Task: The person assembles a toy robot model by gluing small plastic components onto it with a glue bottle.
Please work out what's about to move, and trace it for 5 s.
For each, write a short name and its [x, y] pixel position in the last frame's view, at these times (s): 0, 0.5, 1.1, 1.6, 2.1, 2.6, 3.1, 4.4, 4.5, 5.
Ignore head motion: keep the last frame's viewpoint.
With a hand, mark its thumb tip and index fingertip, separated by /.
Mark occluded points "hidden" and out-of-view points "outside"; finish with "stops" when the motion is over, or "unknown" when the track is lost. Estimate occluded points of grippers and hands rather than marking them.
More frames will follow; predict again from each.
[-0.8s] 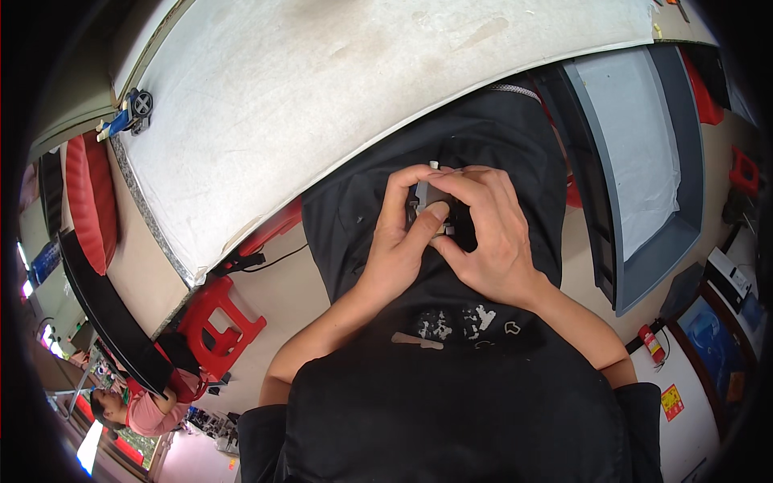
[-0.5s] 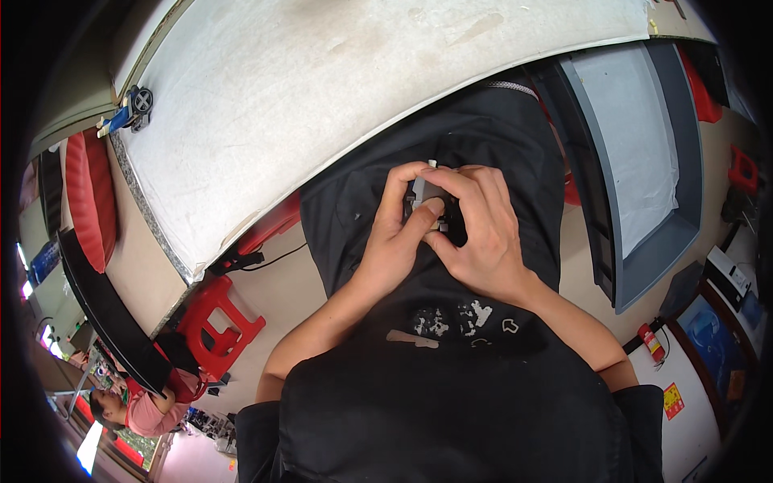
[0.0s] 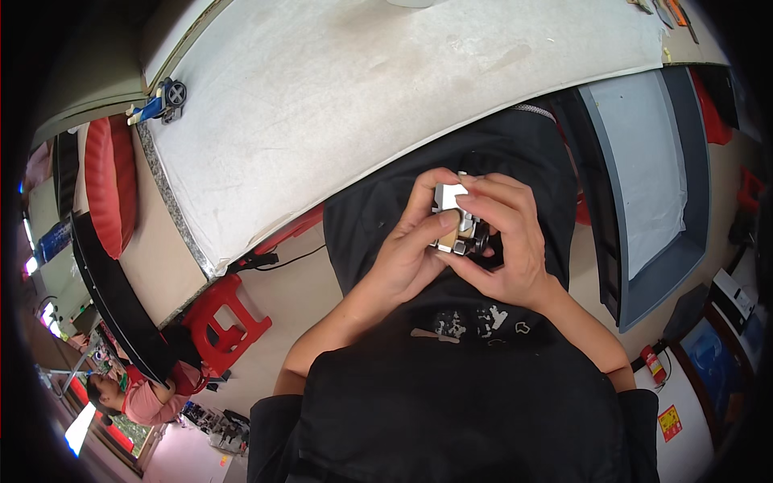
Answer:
blue and gray toy robot model: [458, 219] [476, 221] [470, 224] [455, 216] [476, 206] [476, 208] [474, 222] hidden hidden hidden
blue and gray toy robot model: [161, 103] [161, 103] [161, 103] [161, 103] [161, 103] [161, 103] [161, 103] [161, 103] [161, 103] [251, 62]
left hand: [449, 214]/[448, 171] [457, 227]/[464, 171] [456, 209]/[465, 173] [461, 221]/[456, 182] [460, 219]/[464, 154] [478, 250]/[469, 158] [484, 235]/[488, 182] [288, 154]/[268, 112] [186, 126]/[141, 114] [255, 81]/[238, 53]
right hand: [450, 244]/[460, 196] [440, 245]/[475, 195] [440, 247]/[474, 196] [466, 252]/[472, 188] [472, 248]/[489, 178] [482, 257]/[488, 171] [482, 252]/[497, 202] [592, 95]/[594, 98] [592, 90]/[594, 92] [580, 29]/outside

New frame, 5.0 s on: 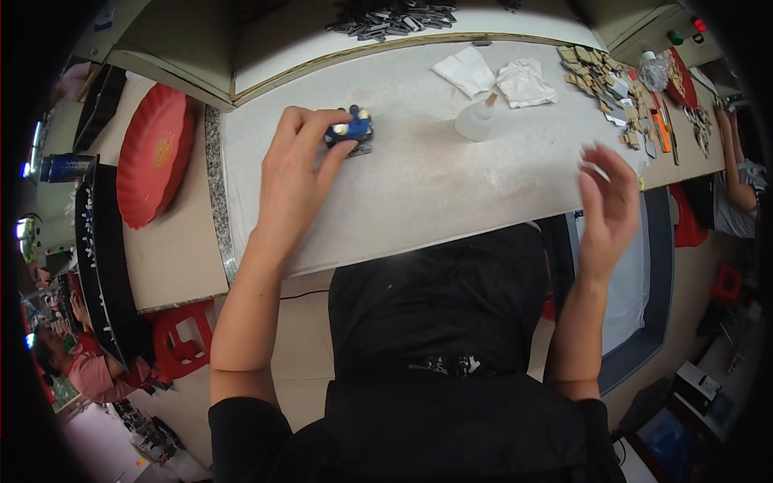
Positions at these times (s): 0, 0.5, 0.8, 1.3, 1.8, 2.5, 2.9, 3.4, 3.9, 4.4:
blue and gray toy robot model: [351, 130] [380, 152] [389, 155] [397, 154] [391, 154] [399, 154] stops
translucent glue bottle with needle tip: [476, 120] [520, 158] [547, 184] [546, 183] [552, 187] [488, 218] [478, 220] [474, 218] [482, 217] [476, 220]
left hand: [344, 145]/[342, 116] [387, 183]/[368, 113] [389, 184]/[380, 129] [386, 183]/[387, 149] [398, 187]/[380, 121] [397, 186]/[394, 132] [397, 190]/[400, 140] [398, 190]/[403, 140] [398, 188]/[398, 137] [396, 187]/[394, 136]
right hand: [581, 178]/[598, 149] [517, 168]/[538, 143] [545, 191]/[560, 162] [544, 193]/[560, 163] [549, 197]/[568, 172] [460, 233]/[505, 205] [447, 236]/[490, 209] [445, 235]/[485, 209] [451, 231]/[493, 205] [448, 236]/[488, 208]

